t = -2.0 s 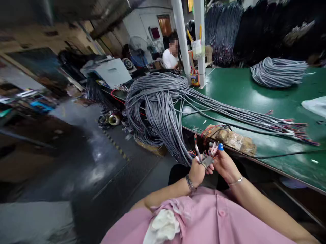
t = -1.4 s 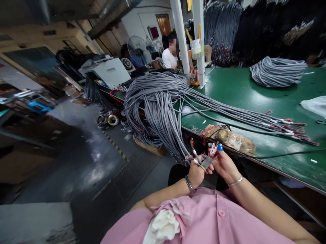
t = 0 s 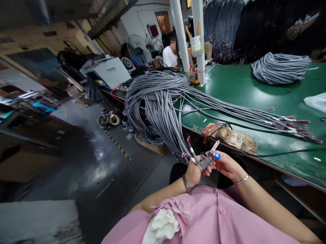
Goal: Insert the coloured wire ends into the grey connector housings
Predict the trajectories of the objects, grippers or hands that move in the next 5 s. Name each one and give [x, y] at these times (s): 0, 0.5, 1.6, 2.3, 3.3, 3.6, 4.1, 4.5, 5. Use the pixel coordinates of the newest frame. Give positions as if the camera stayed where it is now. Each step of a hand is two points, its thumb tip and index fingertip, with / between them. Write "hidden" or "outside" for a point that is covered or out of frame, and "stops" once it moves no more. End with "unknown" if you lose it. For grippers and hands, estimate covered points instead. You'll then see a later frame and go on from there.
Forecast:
left hand: [209, 159]/[211, 165] [207, 159]/[208, 166] [211, 158]/[210, 164] [210, 156]/[211, 163] [212, 166]/[211, 172] [210, 160]/[209, 167] stops
right hand: [214, 156]/[212, 160] [215, 156]/[215, 160] [222, 142]/[213, 146] [221, 144]/[213, 150] [213, 162]/[211, 163] [213, 162]/[213, 162] [210, 160]/[211, 162] [212, 157]/[214, 163] [210, 159]/[211, 161]

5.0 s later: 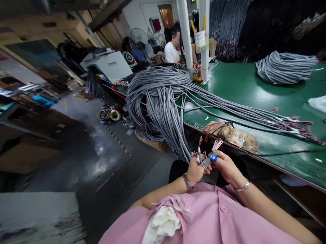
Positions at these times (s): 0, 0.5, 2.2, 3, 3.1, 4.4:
grey cable with coloured wire ends: [203, 162] [203, 163] [205, 158] [205, 159] [206, 158] [207, 156]
left hand: [211, 159]/[210, 167] [211, 159]/[209, 167] [214, 155]/[213, 162] [214, 154]/[214, 163] [214, 154]/[214, 163] [214, 156]/[211, 158]

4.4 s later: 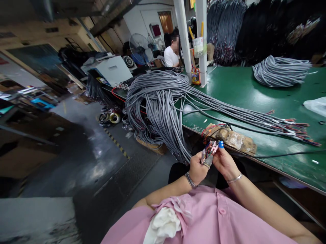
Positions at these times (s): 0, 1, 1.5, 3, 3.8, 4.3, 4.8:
grey cable with coloured wire ends: [206, 158] [206, 174] [204, 178] [196, 170] stops
left hand: [212, 158]/[209, 160] [211, 178]/[210, 175] [199, 183]/[204, 174] [204, 166]/[206, 173] [207, 166]/[210, 173] [207, 169]/[209, 179] [206, 170]/[206, 178]
right hand: [219, 143]/[213, 145] [213, 174]/[209, 165] [225, 178]/[219, 173] [206, 165]/[206, 163] [204, 163]/[203, 164] [205, 162]/[204, 164] [205, 165]/[205, 166]

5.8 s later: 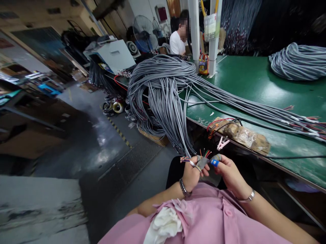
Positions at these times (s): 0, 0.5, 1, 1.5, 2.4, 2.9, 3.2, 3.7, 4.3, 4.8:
grey cable with coloured wire ends: [199, 165] [199, 164] [198, 164] [198, 163] [208, 158] [209, 161] stops
left hand: [206, 159]/[208, 166] [207, 161]/[207, 169] [205, 158]/[208, 167] [205, 157]/[207, 166] [220, 156]/[217, 163] [221, 159]/[218, 166] [219, 160]/[217, 169] [219, 157]/[218, 166] [216, 155]/[217, 164] [217, 156]/[217, 165]
right hand: [212, 161]/[214, 165] [213, 156]/[210, 156] [211, 158]/[212, 161] [212, 159]/[213, 163] [231, 139]/[219, 146] [234, 139]/[221, 143] [229, 140]/[220, 144] stops

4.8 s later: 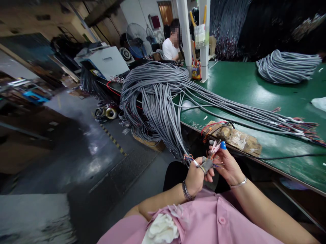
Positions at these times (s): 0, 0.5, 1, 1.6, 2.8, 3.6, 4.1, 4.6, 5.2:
grey cable with coloured wire ends: [202, 166] [200, 167] [203, 167] [199, 165] [198, 167] [204, 173] [199, 166] stops
left hand: [210, 161]/[211, 169] [209, 161]/[210, 169] [211, 161]/[212, 168] [208, 159]/[209, 166] [206, 161]/[207, 166] [216, 172]/[213, 175] [208, 160]/[210, 166] stops
right hand: [221, 143]/[212, 146] [222, 144]/[215, 145] [221, 143]/[214, 145] [222, 144]/[214, 147] [220, 145]/[215, 148] [207, 165]/[207, 166] [220, 146]/[212, 151] [222, 142]/[213, 145] [221, 144]/[213, 146]

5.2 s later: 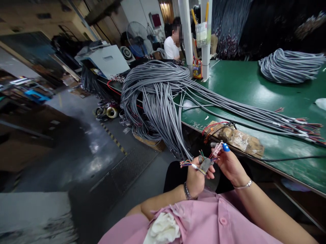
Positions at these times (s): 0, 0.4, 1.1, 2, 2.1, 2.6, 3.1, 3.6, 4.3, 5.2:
left hand: [209, 161]/[210, 165] [210, 160]/[211, 163] [210, 160]/[212, 165] [207, 162]/[209, 166] [207, 160]/[208, 163] [209, 161]/[209, 163] [209, 162]/[209, 164] [207, 164]/[208, 167] [209, 163]/[209, 170] [209, 166]/[211, 172]
right hand: [223, 145]/[215, 147] [222, 146]/[215, 147] [222, 146]/[214, 147] [225, 144]/[215, 148] [221, 144]/[215, 147] [224, 143]/[214, 146] [223, 143]/[217, 144] [226, 147]/[213, 150] [211, 165]/[209, 163] [210, 163]/[210, 164]

